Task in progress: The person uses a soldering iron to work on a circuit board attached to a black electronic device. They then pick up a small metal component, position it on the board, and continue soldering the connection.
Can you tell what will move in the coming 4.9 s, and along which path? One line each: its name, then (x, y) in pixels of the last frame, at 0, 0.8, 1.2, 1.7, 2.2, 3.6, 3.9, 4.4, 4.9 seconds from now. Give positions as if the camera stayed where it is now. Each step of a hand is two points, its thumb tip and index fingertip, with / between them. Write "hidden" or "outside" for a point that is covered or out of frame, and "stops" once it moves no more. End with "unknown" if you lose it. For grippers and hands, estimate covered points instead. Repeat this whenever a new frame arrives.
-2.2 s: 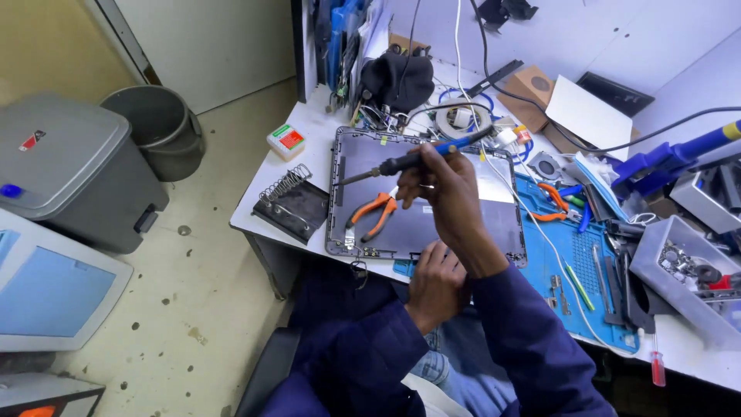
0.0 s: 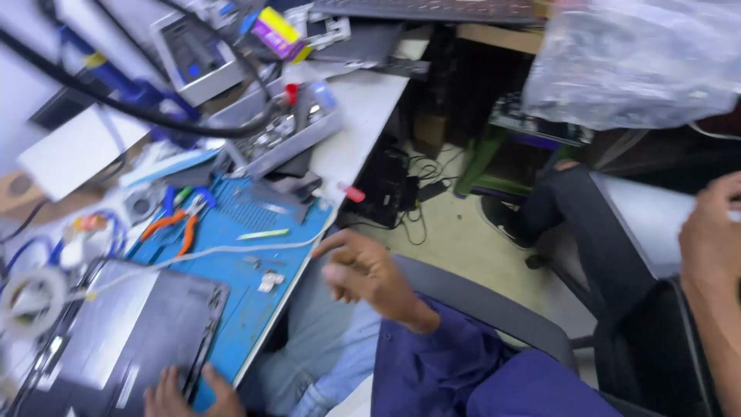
small metal laptop hinge: (266, 279) (266, 279) (252, 269) (221, 308) (201, 331) (209, 358) (200, 332) (209, 310) (220, 308)
right hand: (323, 266)/(311, 257) (263, 260)/(260, 256) (261, 258)/(262, 259) (220, 317)/(226, 305) (222, 314)/(204, 311) (222, 352)/(212, 345) (220, 322)/(208, 325) (222, 296)/(209, 301) (238, 294)/(225, 296)

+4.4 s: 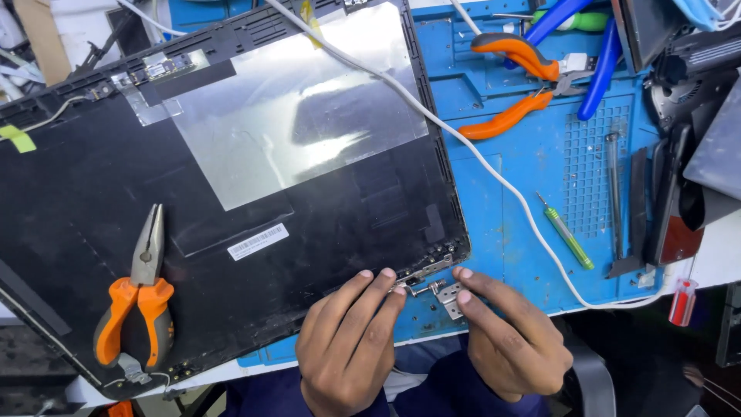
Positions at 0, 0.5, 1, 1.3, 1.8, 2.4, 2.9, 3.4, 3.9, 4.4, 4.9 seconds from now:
left hand: (401, 297)/(404, 292) (403, 292)/(403, 290) (394, 284)/(392, 277) (393, 282)/(392, 277) (391, 281)/(391, 276) (396, 286)/(395, 279) (394, 283)/(393, 278) stops
right hand: (467, 294)/(460, 297) (480, 307)/(467, 294) (485, 292)/(468, 287) (476, 296)/(466, 285) (478, 296)/(464, 287) (475, 298)/(465, 290) (466, 291)/(463, 289) (474, 294)/(464, 289) (473, 293)/(466, 287) (466, 298)/(463, 289) (464, 290)/(462, 287)

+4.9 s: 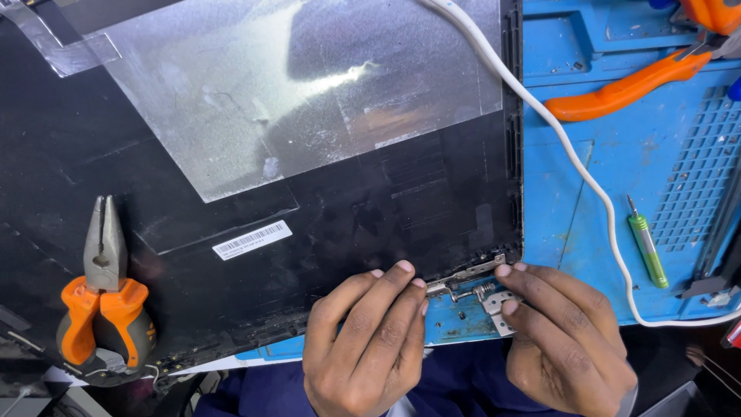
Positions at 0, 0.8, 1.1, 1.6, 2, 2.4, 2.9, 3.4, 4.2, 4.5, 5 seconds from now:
left hand: (420, 284)/(420, 283) (421, 282)/(421, 283) (420, 282)/(421, 286) (419, 288)/(413, 303) (418, 283)/(421, 292) stops
right hand: (510, 304)/(508, 300) (510, 300)/(506, 298) (509, 302)/(507, 298) (515, 304)/(508, 301) (515, 312)/(506, 301) (507, 321)/(503, 303) (512, 304)/(507, 300) (510, 304)/(508, 299) (520, 299)/(510, 299) stops

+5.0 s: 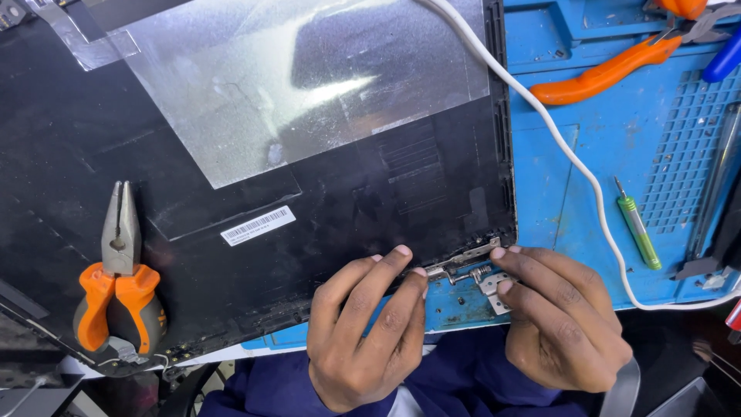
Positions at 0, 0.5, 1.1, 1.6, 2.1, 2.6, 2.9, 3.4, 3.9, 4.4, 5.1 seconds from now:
small metal laptop hinge: (470, 273) (472, 275) (473, 286) (474, 290) (473, 289) (470, 298) (449, 312) (451, 316) (454, 321) (456, 325) (463, 320)
left hand: (417, 270)/(421, 273) (420, 275)/(409, 266) (419, 276)/(384, 276) (406, 292)/(429, 289) (416, 289)/(426, 283) (408, 294)/(420, 293) (390, 310)/(405, 304) (401, 297)/(400, 304) (420, 282)/(416, 282) (406, 321)/(418, 309) (400, 314)/(415, 308)
right hand: (516, 284)/(503, 284) (516, 284)/(504, 285) (524, 294)/(507, 290) (520, 310)/(504, 295) (515, 312)/(502, 294) (613, 362)/(598, 363) outside outside unknown

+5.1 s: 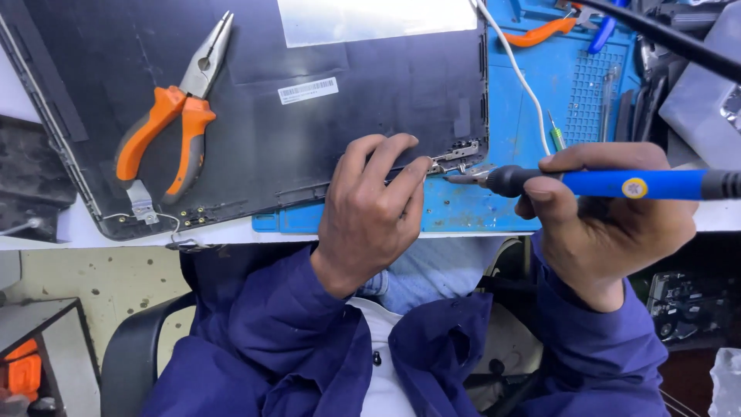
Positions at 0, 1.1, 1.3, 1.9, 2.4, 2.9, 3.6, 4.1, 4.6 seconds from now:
blue and black soldering iron: (573, 184) (545, 182) (540, 183) (532, 183) (525, 178) (532, 180) (548, 182) (660, 177) (545, 195)
right hand: (540, 184)/(566, 164) (510, 178)/(538, 166) (501, 181)/(535, 167) (490, 184)/(535, 166) (487, 180)/(542, 160) (490, 176)/(529, 165) (523, 171)/(533, 172) (668, 206)/(658, 159) (491, 190)/(528, 174)

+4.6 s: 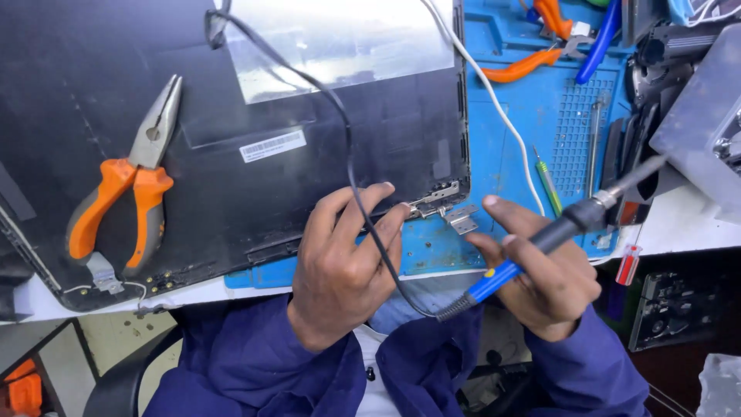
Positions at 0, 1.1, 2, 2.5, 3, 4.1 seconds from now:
blue and black soldering iron: (527, 255) (509, 237) (507, 237) (507, 234) stops
right hand: (473, 241)/(508, 238) (476, 230)/(489, 217) stops

